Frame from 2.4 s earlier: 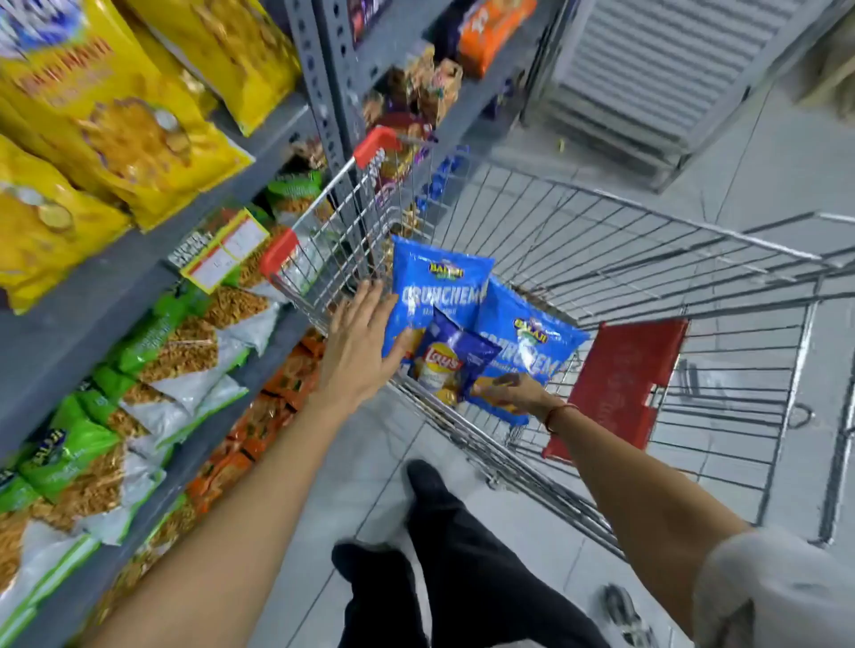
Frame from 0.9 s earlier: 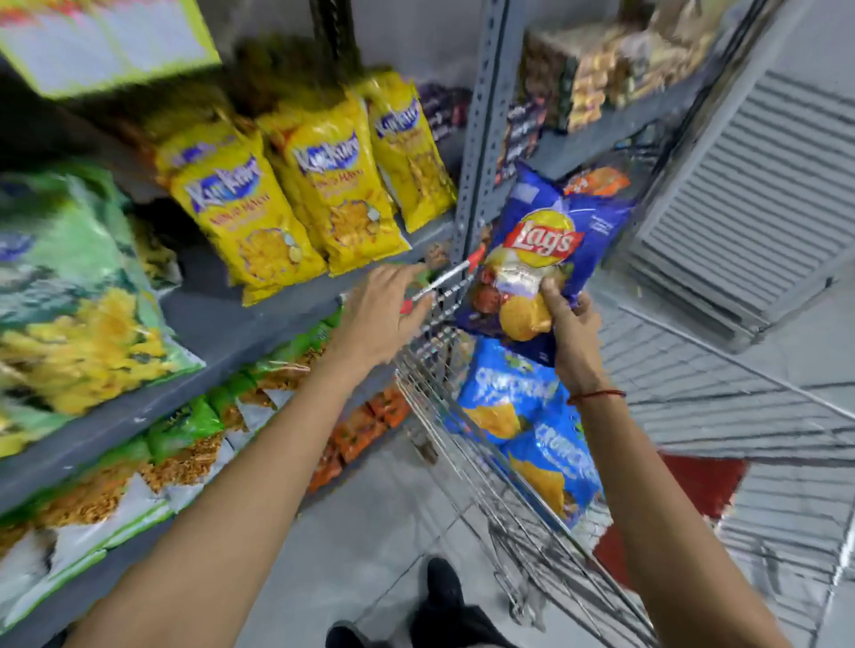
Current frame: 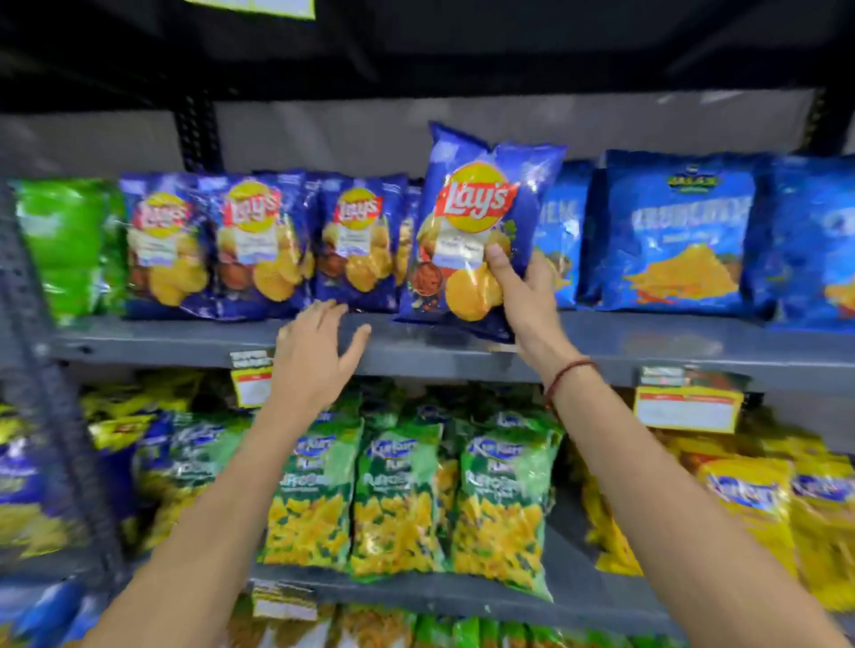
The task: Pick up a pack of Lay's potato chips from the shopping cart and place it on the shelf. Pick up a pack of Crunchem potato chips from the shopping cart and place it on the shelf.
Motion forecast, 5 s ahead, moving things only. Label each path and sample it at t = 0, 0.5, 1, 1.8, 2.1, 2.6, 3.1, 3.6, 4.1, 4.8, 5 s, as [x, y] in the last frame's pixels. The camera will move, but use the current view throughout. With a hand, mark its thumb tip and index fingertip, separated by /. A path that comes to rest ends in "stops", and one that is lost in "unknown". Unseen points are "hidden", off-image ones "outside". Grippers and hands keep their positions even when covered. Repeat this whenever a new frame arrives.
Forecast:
dark blue Lay's chips pack: [474, 234] [370, 251] stops
blue Balaji Crunchem chips pack: outside outside outside outside outside outside outside outside outside [769, 213] [702, 234]
left hand: [367, 326]/[342, 313] [351, 329]/[340, 343] [368, 322]/[360, 331] outside outside outside outside outside outside [771, 265]/[725, 232] [711, 270]/[668, 240]
right hand: [494, 252]/[496, 240] [372, 250]/[402, 243] [454, 265]/[473, 254] outside outside outside outside outside outside [838, 194]/outside [753, 208]/[791, 210]

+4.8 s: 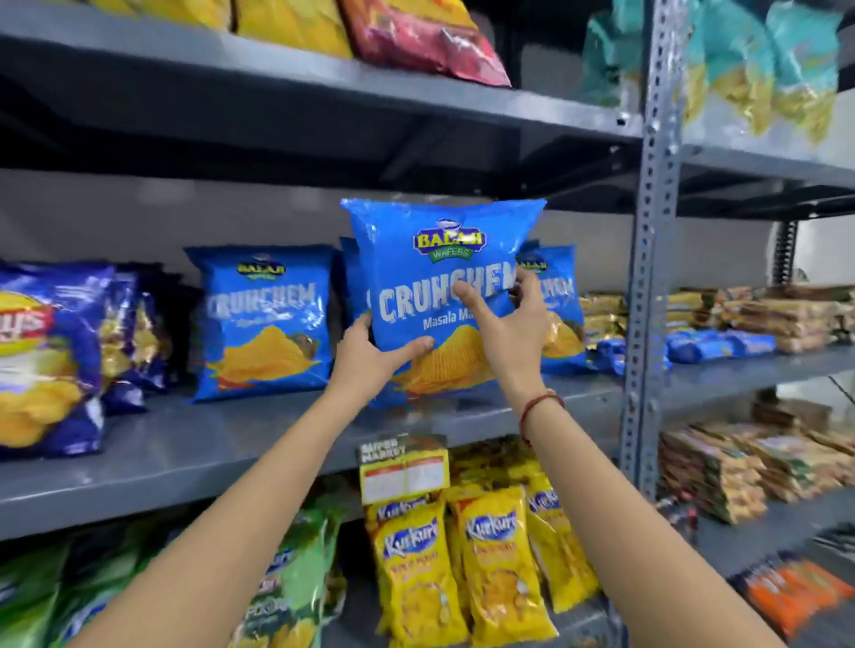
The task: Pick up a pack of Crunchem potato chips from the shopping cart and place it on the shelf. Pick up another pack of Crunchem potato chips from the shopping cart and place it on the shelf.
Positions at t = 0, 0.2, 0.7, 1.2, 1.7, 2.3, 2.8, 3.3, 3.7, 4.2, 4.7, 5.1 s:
blue Balaji Crunchem chips pack: [438, 297] [407, 311] [408, 319] [420, 326] stops
blue Balaji Crunchem chips pack: outside outside outside outside outside outside outside outside [676, 568] [393, 327] [230, 327] [257, 328]
left hand: [433, 341]/[404, 314] [405, 346]/[376, 321] [406, 361]/[367, 342] [491, 423]/[477, 391] outside outside outside outside [641, 631]/[627, 587] [373, 411]/[352, 366] [230, 373]/[212, 352] [253, 364]/[238, 352]
right hand: [456, 286]/[490, 281] [421, 294]/[451, 294] [433, 307]/[457, 305] [574, 402]/[591, 394] outside outside outside outside [692, 585]/[730, 600] [400, 347]/[458, 336] [237, 321]/[311, 304] [267, 320]/[334, 305]

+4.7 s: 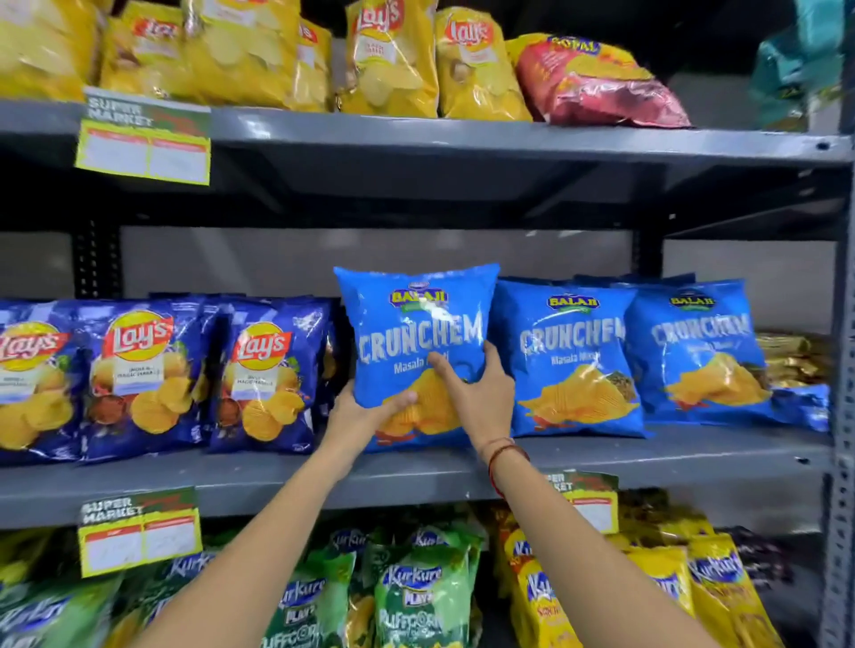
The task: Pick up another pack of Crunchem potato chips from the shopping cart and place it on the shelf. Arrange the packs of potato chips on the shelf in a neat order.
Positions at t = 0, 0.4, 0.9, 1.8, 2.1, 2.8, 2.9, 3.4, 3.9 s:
dark blue Lay's chips pack: [267, 374] [267, 374] [267, 374] [258, 366] [260, 366] [250, 369] stops
left hand: [422, 394]/[396, 374] [431, 387]/[409, 375] [355, 405]/[331, 369] [209, 452]/[206, 466] [208, 454]/[204, 464] [386, 361]/[353, 338] [408, 346]/[364, 340] [422, 377]/[394, 352] [420, 350]/[356, 321]
right hand: [429, 349]/[478, 336] [439, 349]/[490, 337] [391, 365]/[422, 338] [254, 422]/[295, 384] [252, 424]/[299, 393] [451, 336]/[493, 324] [449, 337]/[489, 329] [446, 349]/[460, 333] [459, 339]/[500, 317]

